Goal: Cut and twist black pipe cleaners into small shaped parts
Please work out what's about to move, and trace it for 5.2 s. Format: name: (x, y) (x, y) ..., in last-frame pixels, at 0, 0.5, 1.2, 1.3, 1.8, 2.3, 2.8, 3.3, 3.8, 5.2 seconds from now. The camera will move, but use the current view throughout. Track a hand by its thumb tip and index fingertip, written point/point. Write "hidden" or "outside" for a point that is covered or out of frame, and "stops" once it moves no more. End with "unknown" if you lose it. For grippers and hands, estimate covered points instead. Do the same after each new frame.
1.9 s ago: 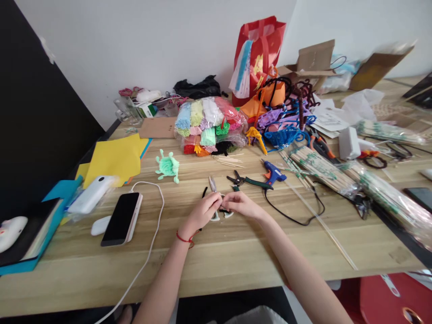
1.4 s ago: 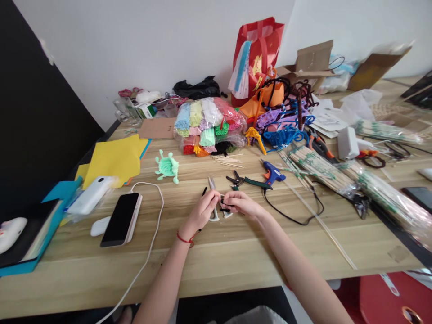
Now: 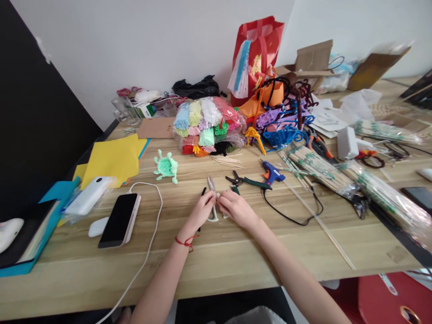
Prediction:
black pipe cleaner: (224, 210) (223, 208) (223, 208) (222, 206) (223, 208) (224, 210) (222, 209) (224, 202) (216, 198) (219, 196)
right hand: (218, 205)/(219, 210) (221, 201)/(221, 204) (221, 202)/(219, 203) (220, 200)/(219, 203) (220, 204)/(218, 209) (220, 202)/(219, 204) (220, 203)/(219, 204) (222, 202)/(217, 204) (219, 197)/(216, 199) (223, 197)/(218, 193)

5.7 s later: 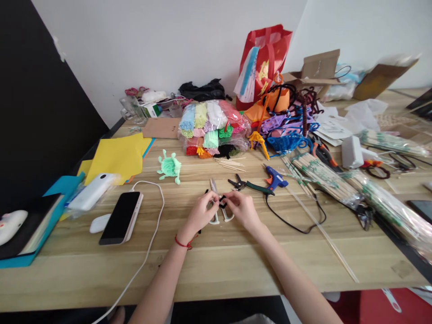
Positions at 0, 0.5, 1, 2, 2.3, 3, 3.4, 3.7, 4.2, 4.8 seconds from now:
black pipe cleaner: (222, 202) (221, 202) (221, 200) (222, 200) (220, 200) (221, 197) (223, 192) (218, 196) (222, 190) (222, 190)
black pipe cleaner: (200, 231) (200, 231) (200, 231) (200, 231) (200, 231) (200, 231) (201, 213) (203, 189) (216, 203) (233, 198)
left hand: (219, 203)/(220, 204) (216, 197)/(217, 199) (216, 196)/(216, 200) (217, 197)/(217, 198) (215, 193)/(218, 195) (216, 197)/(215, 194) (206, 200)/(204, 200) (204, 195)/(203, 195) (210, 191)/(208, 182) (225, 221)/(220, 187)
right hand: (225, 200)/(222, 199) (226, 201)/(222, 202) (224, 201)/(221, 202) (228, 196)/(223, 200) (225, 201)/(222, 202) (226, 198)/(223, 199) (227, 196)/(223, 196) (221, 202)/(220, 196) (219, 207)/(214, 200) (232, 190)/(230, 197)

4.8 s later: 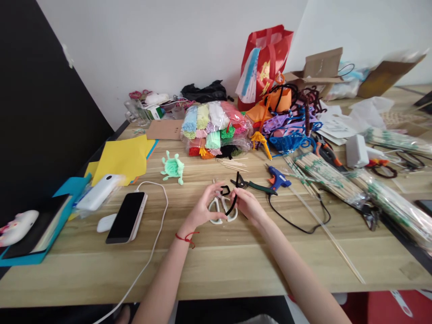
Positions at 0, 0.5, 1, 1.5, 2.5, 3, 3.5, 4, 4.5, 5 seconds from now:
black pipe cleaner: (236, 197) (233, 204) (232, 193) (231, 193) (234, 191) (222, 197) stops
left hand: (228, 220)/(223, 187) (227, 230)/(217, 179) (221, 205)/(219, 187) (219, 199)/(220, 196) (224, 204)/(225, 202) (216, 195)/(215, 190) (217, 195)/(217, 188) (216, 195)/(217, 191) (220, 196)/(219, 191) (219, 197)/(220, 193)
right hand: (235, 190)/(233, 197) (228, 200)/(231, 210) (231, 195)/(227, 186) (233, 192)/(229, 190) (235, 191)/(237, 188) (229, 198)/(229, 199) (226, 201)/(229, 202) (225, 201)/(227, 202) (223, 201)/(221, 209) (222, 200)/(220, 207)

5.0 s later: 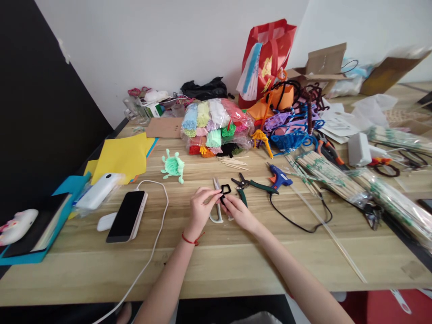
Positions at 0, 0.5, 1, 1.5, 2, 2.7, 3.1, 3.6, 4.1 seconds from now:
left hand: (220, 196)/(221, 192) (221, 195)/(220, 193) (221, 196)/(220, 194) (222, 197)/(221, 194) (222, 198)/(222, 190) (223, 196)/(221, 196) (220, 195)/(217, 195) (218, 194)/(215, 193) (215, 193)/(212, 192)
right hand: (223, 199)/(220, 206) (225, 197)/(220, 205) (226, 198)/(221, 201) (226, 200)/(224, 202) (227, 198)/(228, 201) (226, 199)/(224, 203) (226, 200)/(225, 204) stops

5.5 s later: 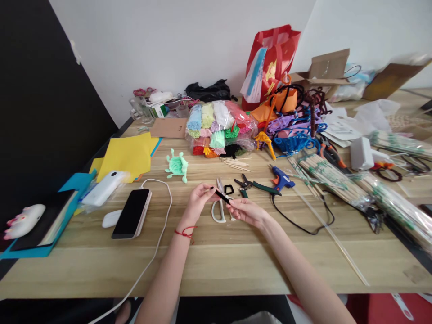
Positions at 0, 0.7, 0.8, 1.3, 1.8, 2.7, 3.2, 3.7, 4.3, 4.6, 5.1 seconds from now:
black pipe cleaner: (222, 196) (222, 196) (222, 196) (231, 187) (238, 188) (216, 195) (215, 194) (210, 191) (212, 192) (212, 194) (211, 196)
green-handled cutters: (248, 186) (248, 186) (248, 186) (248, 186) (248, 186) (248, 186) (255, 182) (229, 203) stops
left hand: (215, 191)/(214, 191) (216, 191)/(215, 190) (216, 191)/(215, 190) (222, 194)/(218, 195) (232, 203)/(228, 202) (218, 192)/(222, 196) (216, 190)/(220, 193) (211, 188)/(213, 179) (214, 186)/(221, 188) (216, 188)/(220, 191) (217, 189)/(220, 189)
right hand: (229, 203)/(226, 207) (229, 205)/(227, 207) (229, 203)/(227, 207) (239, 189)/(237, 193) (244, 186)/(243, 193) (243, 199)/(256, 181) (249, 192)/(252, 175) (240, 215)/(231, 215) (238, 215)/(231, 214) (237, 214)/(229, 215) (236, 214)/(225, 212)

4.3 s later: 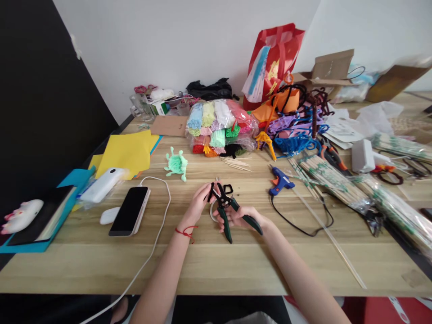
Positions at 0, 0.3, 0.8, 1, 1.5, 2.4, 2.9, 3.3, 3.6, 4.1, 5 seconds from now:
black pipe cleaner: (211, 192) (211, 193) (209, 196) (209, 197) (207, 197) (202, 204) (202, 203) (200, 202) (202, 200) (205, 204) (202, 205)
left hand: (213, 186)/(220, 187) (214, 187)/(218, 190) (216, 189)/(219, 189) (215, 189)/(214, 187) (214, 190)/(214, 189) (212, 194)/(209, 196) (212, 195)/(211, 193) (210, 194)/(209, 191) (209, 194)/(207, 190) (215, 196)/(213, 196) (215, 199)/(214, 197)
right hand: (236, 215)/(229, 214) (235, 214)/(227, 214) (234, 214)/(223, 212) (233, 217)/(222, 211) (231, 219)/(219, 214) (238, 219)/(222, 218) (234, 223)/(220, 217) (229, 222)/(217, 219) stops

